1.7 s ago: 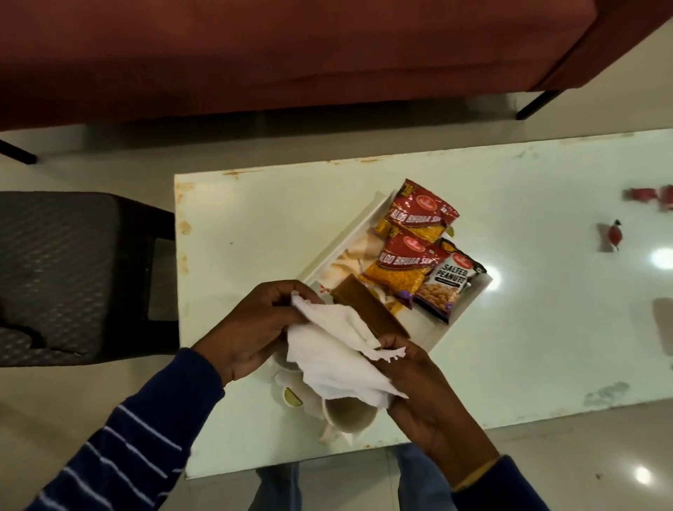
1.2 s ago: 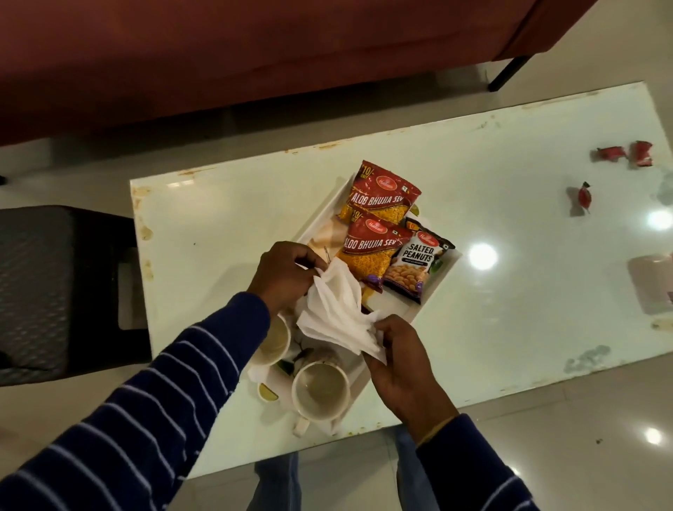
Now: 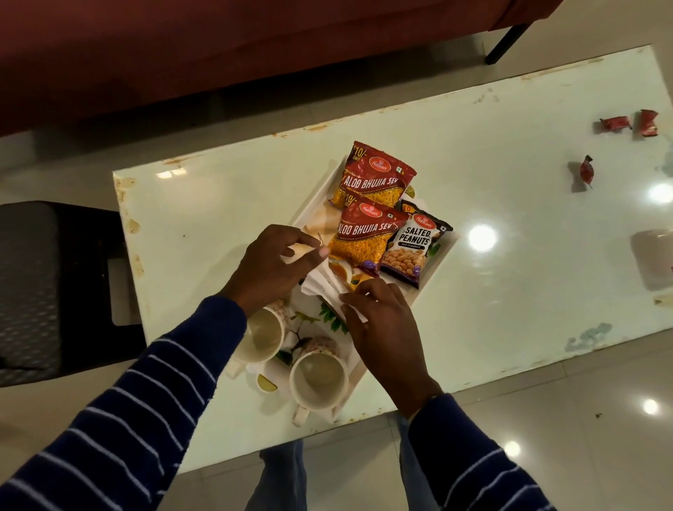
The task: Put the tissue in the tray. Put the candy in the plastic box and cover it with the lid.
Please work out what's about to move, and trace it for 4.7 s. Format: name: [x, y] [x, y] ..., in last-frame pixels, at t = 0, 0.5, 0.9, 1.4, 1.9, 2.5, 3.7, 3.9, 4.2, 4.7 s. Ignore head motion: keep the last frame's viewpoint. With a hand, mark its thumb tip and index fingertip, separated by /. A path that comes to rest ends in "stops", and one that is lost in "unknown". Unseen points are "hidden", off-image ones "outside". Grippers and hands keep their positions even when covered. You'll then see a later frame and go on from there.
white paper tissue: [326, 287] [397, 255] stops
white serving tray with snacks and mugs: [342, 290] [342, 290] [333, 292] [335, 296] [399, 279] [468, 257] [472, 237] [474, 238] [485, 234] [501, 230]
left hand: [325, 252]/[318, 247] [211, 268]/[214, 263] [206, 388]/[219, 373] [265, 382]/[269, 376] [373, 392]/[379, 384] [466, 367]/[467, 364] [486, 349]/[486, 345] [490, 349]/[486, 343] [508, 343]/[502, 337] [514, 339]/[508, 332]
right hand: [346, 308]/[346, 296] [423, 269]/[426, 251] [461, 234]/[450, 230] [453, 233]/[442, 229] [494, 184]/[483, 179] [538, 141]/[522, 141] [513, 116]/[499, 116] [519, 120]/[505, 111] [527, 128]/[516, 101] [548, 132]/[544, 94]

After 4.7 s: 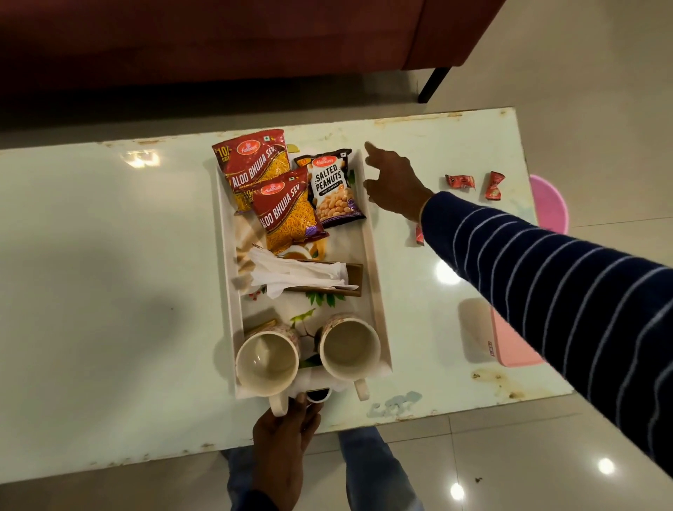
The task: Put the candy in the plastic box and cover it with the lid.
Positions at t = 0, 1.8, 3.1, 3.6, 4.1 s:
red wrapped candy: [420, 235] [420, 235] [418, 219] [452, 259] [435, 267]
clear plastic box: [492, 335] [461, 351] [406, 276] [409, 265] [416, 271]
pink plastic lid: [515, 342] [557, 354] [586, 322] stops
left hand: [302, 396]/[303, 388] [502, 400]/[467, 306] [463, 315]/[384, 236] [452, 304]/[401, 229] [452, 308]/[406, 235]
right hand: [371, 180]/[374, 141] [560, 363]/[527, 349] [417, 241]/[414, 226] [475, 254]/[471, 237] [488, 202]/[484, 186]

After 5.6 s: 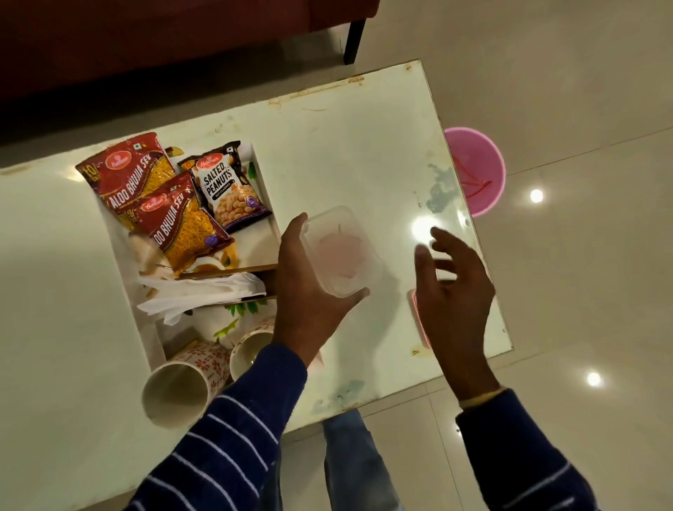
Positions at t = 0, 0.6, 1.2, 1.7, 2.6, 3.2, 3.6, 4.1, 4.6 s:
red wrapped candy: [339, 254] [354, 280] hidden hidden hidden hidden hidden hidden hidden
clear plastic box: [339, 252] [357, 283] [377, 327] [366, 325] [363, 318] [346, 282] [350, 270] [326, 244] [319, 251]
pink plastic lid: [420, 318] [456, 319] [406, 328] [387, 329] [366, 324] [348, 280] [351, 267] [326, 239] [320, 246]
left hand: [373, 291]/[309, 222] [380, 327]/[331, 248] [409, 350]/[368, 279] [404, 361]/[364, 283] [324, 267]/[347, 264] [312, 241]/[330, 239] [330, 232]/[316, 212] [324, 265]/[311, 229] [306, 259]/[276, 202]
right hand: [416, 259]/[440, 235] [441, 305]/[447, 314] [378, 302]/[408, 262] [410, 277]/[389, 279] [397, 252]/[365, 269] [397, 258]/[372, 245] [384, 245]/[369, 239] [359, 224]/[351, 224] [347, 221]/[359, 210]

